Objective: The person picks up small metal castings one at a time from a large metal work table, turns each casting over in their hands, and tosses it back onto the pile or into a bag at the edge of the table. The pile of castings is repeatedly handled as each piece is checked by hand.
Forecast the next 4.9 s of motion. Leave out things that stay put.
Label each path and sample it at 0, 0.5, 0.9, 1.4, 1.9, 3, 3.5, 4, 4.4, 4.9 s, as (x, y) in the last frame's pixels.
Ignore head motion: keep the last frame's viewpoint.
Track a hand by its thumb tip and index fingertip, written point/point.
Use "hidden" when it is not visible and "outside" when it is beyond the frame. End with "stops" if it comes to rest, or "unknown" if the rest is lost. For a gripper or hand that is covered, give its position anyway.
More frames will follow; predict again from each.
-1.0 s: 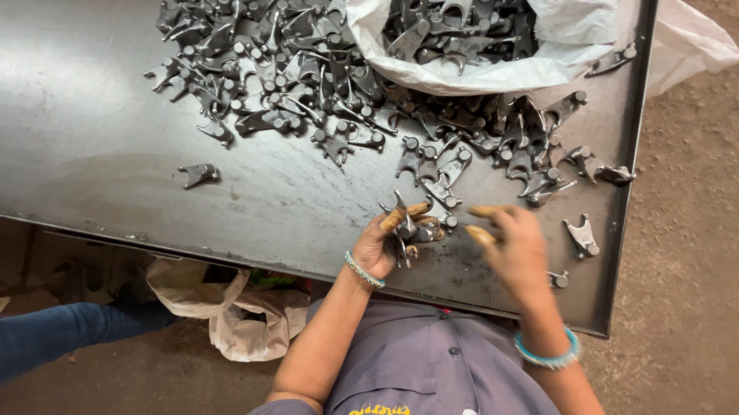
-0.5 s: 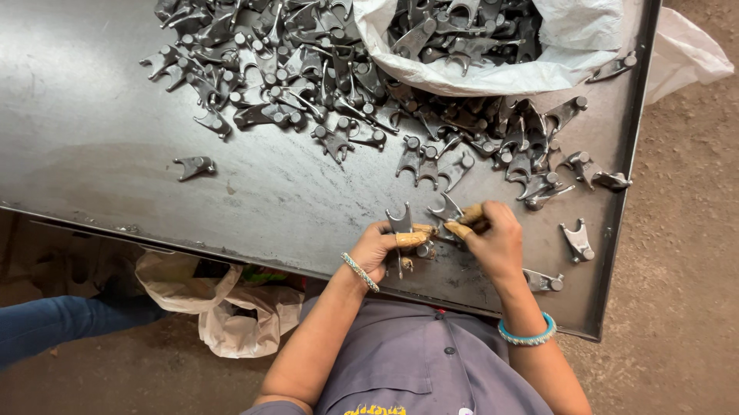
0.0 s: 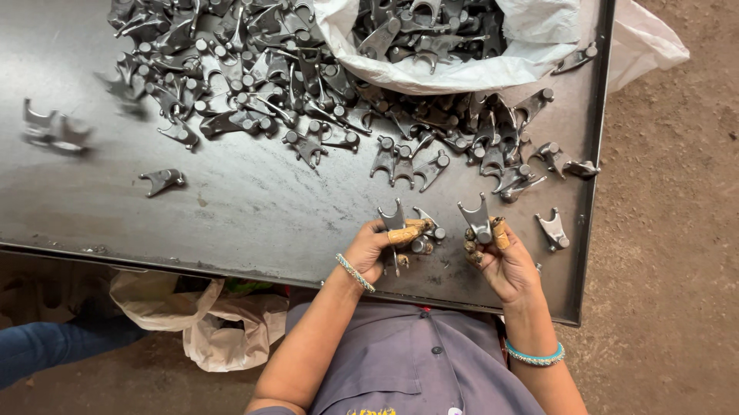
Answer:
bunch of grey metal fork castings: (400, 233) (408, 249) (368, 237) (380, 237) (408, 230) hidden hidden hidden hidden hidden
grey metal fork casting: (477, 220) (414, 227) hidden hidden hidden hidden hidden hidden hidden hidden
grey metal fork casting: (430, 225) (430, 225) (430, 224) (452, 229) (431, 226) hidden hidden hidden hidden hidden
grey metal fork casting: (432, 169) (432, 169) (432, 169) (432, 169) (432, 169) (432, 169) (437, 203) (451, 238) (460, 231) (445, 230)
left hand: (407, 230)/(418, 222) (397, 216)/(427, 220) (346, 205)/(382, 212) (363, 210)/(395, 214) (414, 230)/(415, 221) (458, 105)/(440, 89) (415, 169)/(436, 113) (421, 207)/(422, 168) (419, 231)/(418, 210) (418, 224)/(430, 219)
right hand: (501, 223)/(487, 224) (447, 244)/(445, 233) (427, 241)/(440, 215) (466, 232)/(462, 222) (448, 232)/(440, 216) (468, 221)/(474, 195) (437, 213)/(441, 188) (446, 251)/(463, 229) (480, 232)/(471, 231) (469, 229)/(463, 228)

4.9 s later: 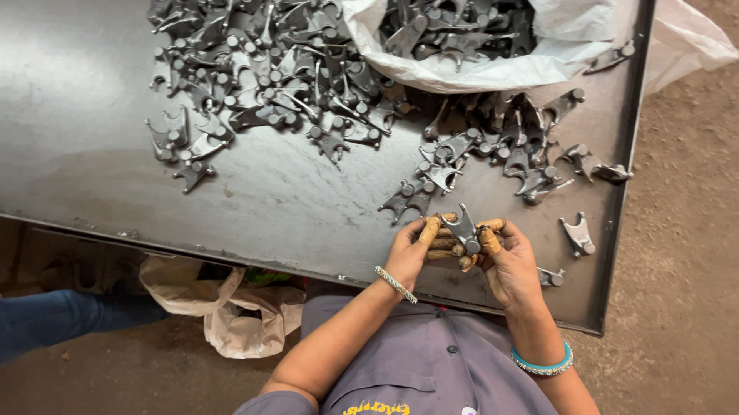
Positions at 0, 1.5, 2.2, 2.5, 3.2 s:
grey metal fork casting: (464, 231) (522, 258) (522, 258) (522, 258) hidden
grey metal fork casting: (398, 201) (398, 201) (392, 201) (395, 209) (421, 232)
grey metal fork casting: (440, 176) (438, 174) (458, 203) (472, 216) (467, 240)
left hand: (437, 223)/(449, 219) (394, 206)/(412, 202) (407, 216)/(393, 189) (417, 223)/(400, 200) (440, 239)/(439, 225)
right hand: (489, 231)/(483, 229) (440, 185)/(457, 169) (446, 220)/(458, 188) (458, 227)/(465, 206) (491, 243)/(497, 216)

